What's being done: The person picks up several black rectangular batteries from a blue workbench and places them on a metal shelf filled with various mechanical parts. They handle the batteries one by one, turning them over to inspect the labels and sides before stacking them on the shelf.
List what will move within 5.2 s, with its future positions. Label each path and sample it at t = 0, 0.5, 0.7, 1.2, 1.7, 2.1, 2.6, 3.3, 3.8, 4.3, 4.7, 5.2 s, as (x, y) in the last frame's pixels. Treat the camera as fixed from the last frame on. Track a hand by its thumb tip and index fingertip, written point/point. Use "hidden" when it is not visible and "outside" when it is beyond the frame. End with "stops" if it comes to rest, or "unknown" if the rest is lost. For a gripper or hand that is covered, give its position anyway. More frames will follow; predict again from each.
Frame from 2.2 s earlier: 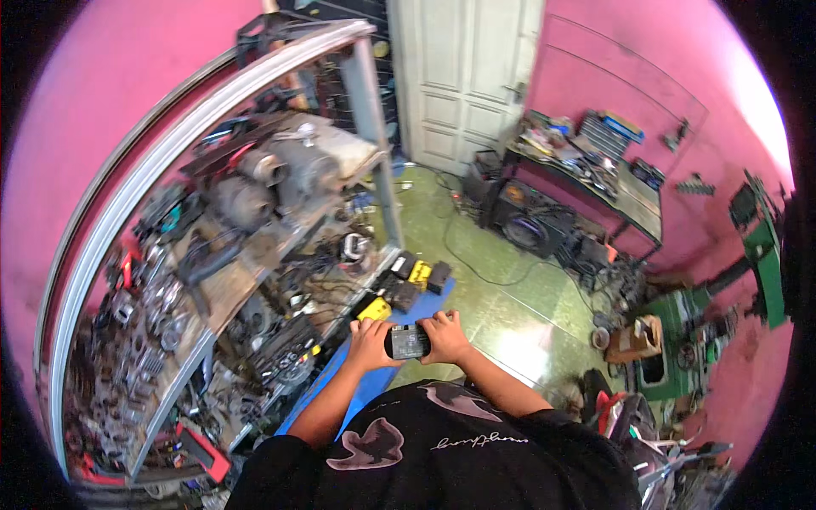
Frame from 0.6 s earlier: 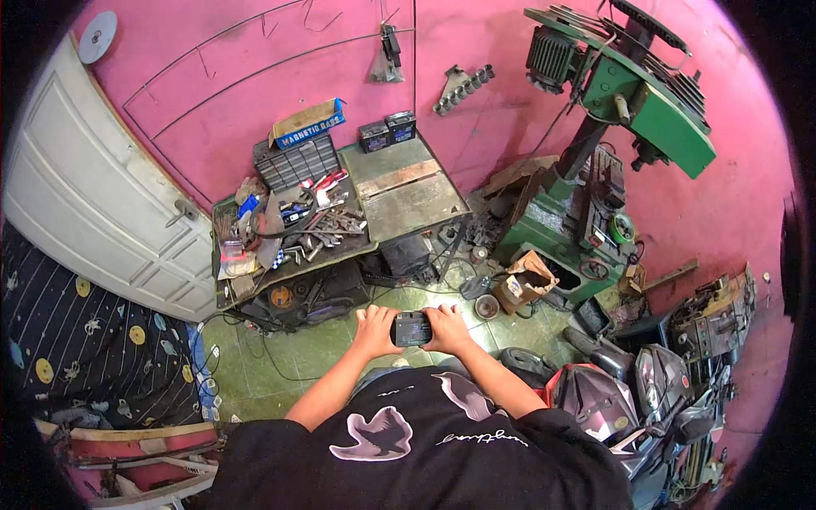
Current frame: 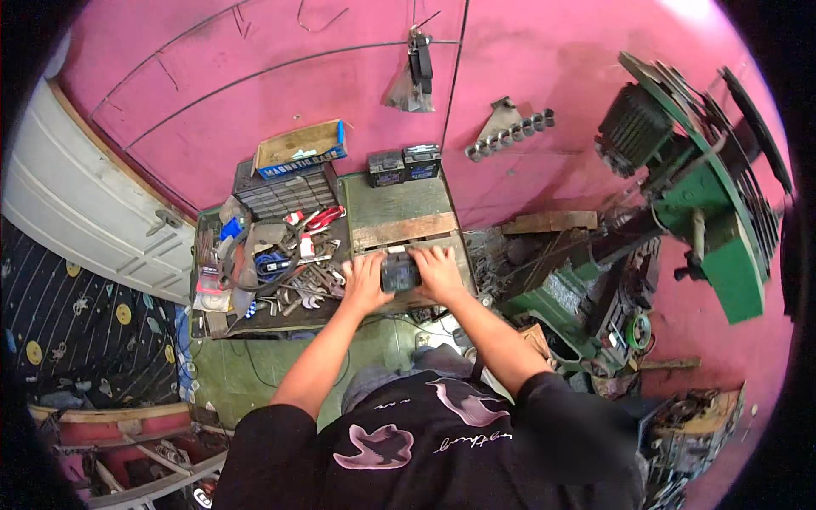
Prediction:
black battery with white sticker: (400, 272) (392, 204) (393, 211) (394, 211) (389, 190) stops
left hand: (390, 295)/(383, 255) (381, 235)/(377, 202) (380, 239)/(380, 209) (381, 234)/(383, 214) (377, 210)/(377, 193) (378, 207)/(377, 188) (378, 208)/(377, 188) (334, 417)/(325, 408) (374, 474)/(366, 475) (394, 493)/(395, 493) outside outside
right hand: (418, 292)/(412, 252) (408, 218)/(400, 201) (408, 225)/(401, 210) (414, 224)/(403, 214) (407, 201)/(398, 192) (404, 199)/(398, 187) (404, 197)/(396, 187) (473, 381)/(477, 372) (459, 361)/(460, 347) (433, 387)/(431, 375) (402, 399)/(395, 388) (333, 469)/(325, 463)

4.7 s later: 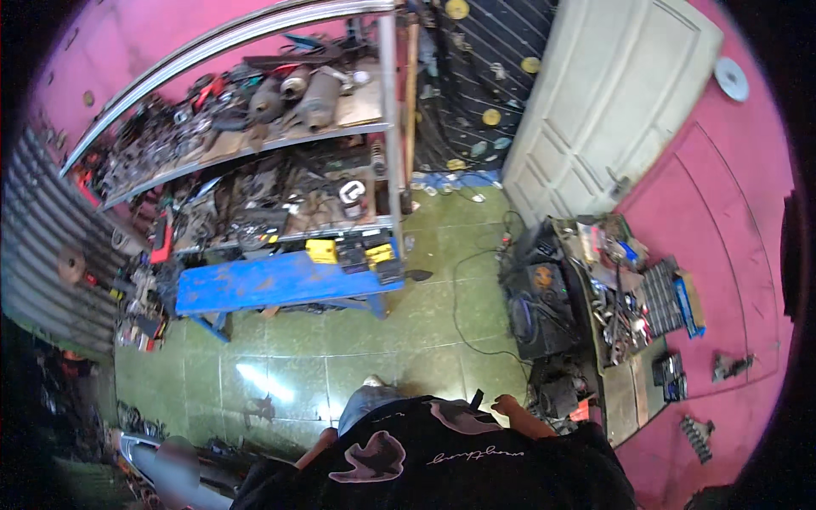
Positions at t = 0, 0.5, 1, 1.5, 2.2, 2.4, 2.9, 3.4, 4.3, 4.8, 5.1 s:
black battery with purple label: (352, 259) (352, 259) (352, 259) (352, 259) (353, 281) (353, 271) (349, 275) (302, 297) (216, 162) (219, 135) (219, 136)
left hand: (339, 432)/(338, 432) (300, 405)/(294, 404) (341, 325)/(331, 314) (349, 291)/(348, 263) (344, 304)/(344, 292) (355, 310)/(345, 283) (352, 308)/(350, 281) (302, 305)/(311, 311) (223, 189)/(218, 170) (221, 157)/(216, 134) (222, 153)/(222, 134)
right hand: (486, 410)/(491, 402) (418, 348)/(420, 339) (390, 307)/(384, 285) (369, 277)/(365, 257) (365, 301)/(361, 291) (364, 294)/(360, 282) (362, 293)/(358, 275) (317, 307)/(318, 303) (239, 182)/(242, 163) (236, 151)/(247, 125) (244, 150)/(259, 137)

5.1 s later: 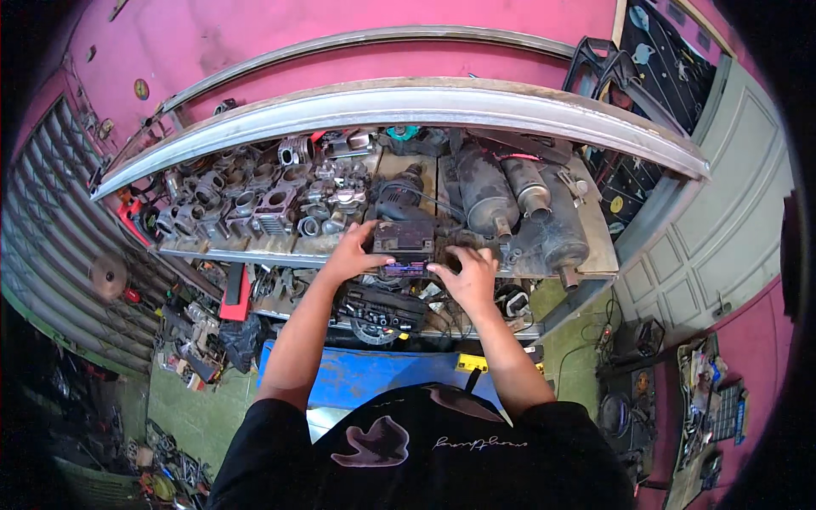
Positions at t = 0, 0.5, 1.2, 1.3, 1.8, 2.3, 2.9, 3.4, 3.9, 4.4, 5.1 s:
black battery with purple label: (404, 247) (411, 241) (422, 236) (417, 234) (417, 237) (412, 237) (413, 240) (405, 241) (408, 247) (397, 238) (397, 242)
dirty gray-brown rag: (462, 244) (473, 245) (421, 255) (404, 259) (426, 253) (446, 254) (463, 244) (444, 257) (429, 268) (395, 248) (412, 253)
left hand: (393, 263)/(383, 221) (396, 236)/(386, 214) (410, 234)/(395, 211) (402, 230)/(392, 210) (404, 234)/(393, 213) (406, 239)/(396, 216) (402, 247)/(394, 215) (386, 258)/(379, 208) (403, 274)/(393, 228) (393, 268)/(381, 210) (395, 273)/(380, 210)
right hand: (431, 267)/(451, 248) (476, 259)/(473, 245) (401, 259)/(411, 240) (393, 263)/(390, 245) (419, 269)/(409, 250) (434, 264)/(428, 247) (440, 251)/(449, 232) (412, 279)/(443, 241) (402, 277)/(432, 250) (397, 263)/(380, 248) (419, 257)/(400, 251)

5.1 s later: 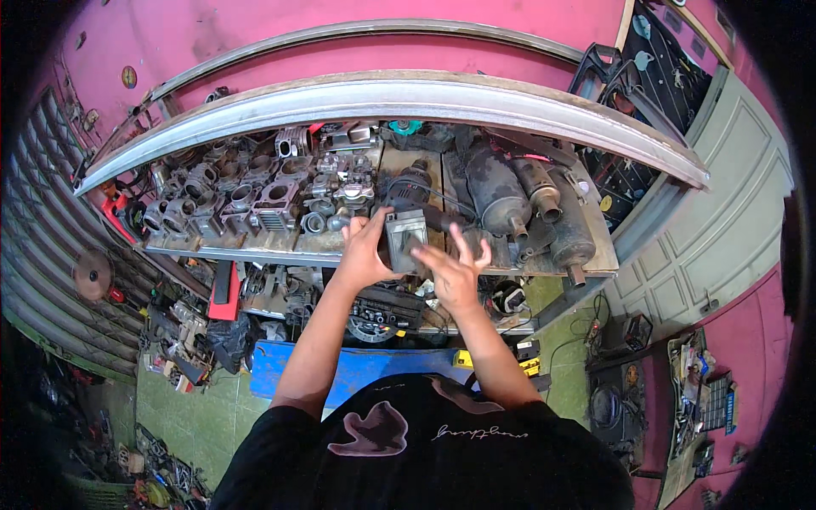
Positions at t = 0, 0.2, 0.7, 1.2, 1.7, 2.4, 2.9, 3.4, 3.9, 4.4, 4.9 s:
dirty gray-brown rag: (427, 252) (415, 225) (476, 247) (433, 241) (448, 243) (478, 246) (454, 242) (422, 245) (424, 266) (481, 248) (446, 241)
right hand: (431, 257)/(412, 251) (426, 231)/(408, 221) (472, 255)/(471, 244) (423, 275)/(422, 209) (414, 280)/(412, 220) (467, 260)/(469, 238) (458, 240)/(464, 222) (417, 251)/(417, 234) (420, 268)/(418, 254) (481, 253)/(485, 239) (428, 273)/(426, 211)

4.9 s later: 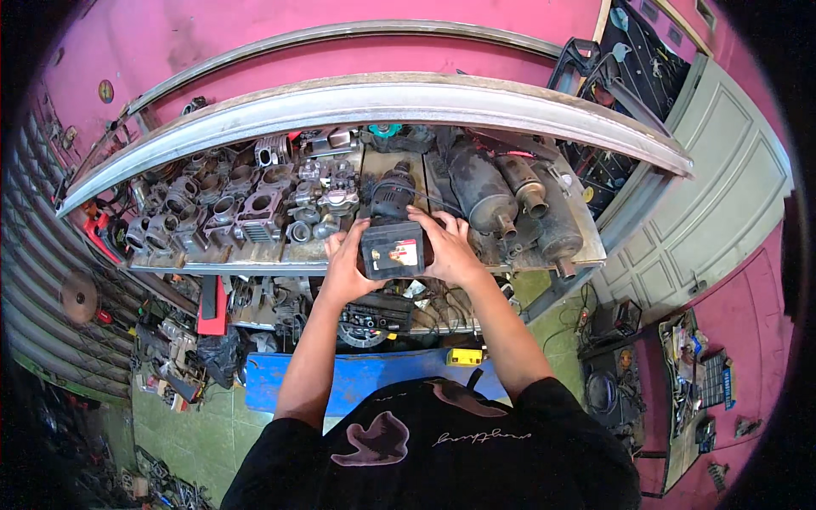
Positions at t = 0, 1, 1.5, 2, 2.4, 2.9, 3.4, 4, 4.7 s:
dirty gray-brown rag: (435, 242) (464, 249) (397, 229) (384, 241) (436, 282) (429, 251) (408, 262) (406, 267) (415, 238)
left hand: (386, 279)/(368, 222) (383, 280)/(363, 217) (386, 280)/(365, 221) (386, 274)/(363, 215) (389, 280)/(366, 218) (399, 242)/(392, 233) (388, 219)/(386, 234) (384, 222)/(385, 232) (390, 224)/(384, 234)
right hand: (418, 275)/(413, 214) (459, 253)/(461, 234) (404, 237)/(393, 229) (385, 246)/(370, 240) (425, 280)/(420, 272) (426, 244)/(425, 234) (408, 268)/(398, 264) (406, 267)/(399, 258) (416, 247)/(407, 243)

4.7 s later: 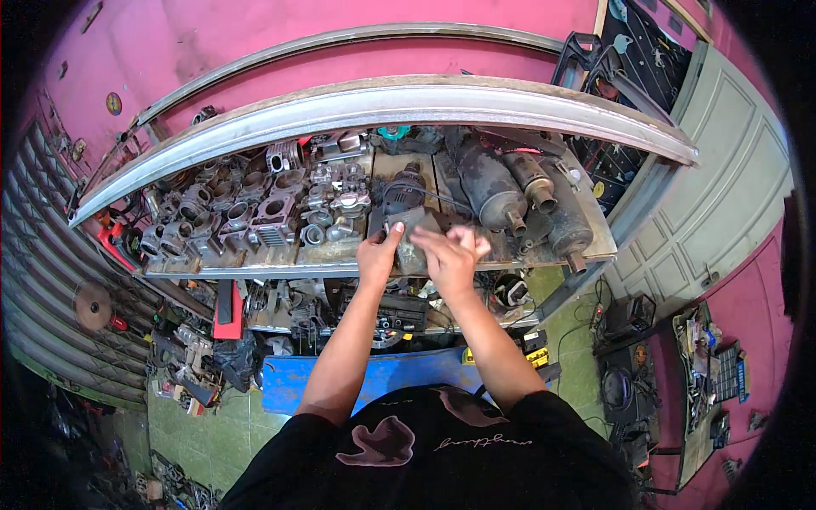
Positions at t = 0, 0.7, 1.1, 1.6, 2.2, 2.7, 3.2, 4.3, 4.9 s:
black battery with purple label: (411, 241) (424, 229) (411, 256) (404, 256) (404, 285) (402, 284) (405, 277) (405, 251) (399, 251)
dirty gray-brown rag: (425, 237) (459, 241) (445, 251) (438, 278) (451, 266) (406, 307) (406, 297) (435, 282) (442, 244)
left hand: (400, 225)/(395, 235) (428, 260)/(401, 206) (398, 283)/(393, 225) (412, 300)/(376, 239) (392, 300)/(387, 250) (398, 301)/(386, 247) (400, 304)/(387, 243) (407, 292)/(384, 230) (401, 286)/(367, 239)
right hand: (427, 246)/(418, 242) (450, 226)/(444, 223) (423, 264)/(431, 237) (417, 289)/(425, 262) (442, 276)/(439, 256) (408, 313)/(393, 311) (413, 301)/(396, 302) (426, 285)/(434, 251) (435, 252)/(417, 212)

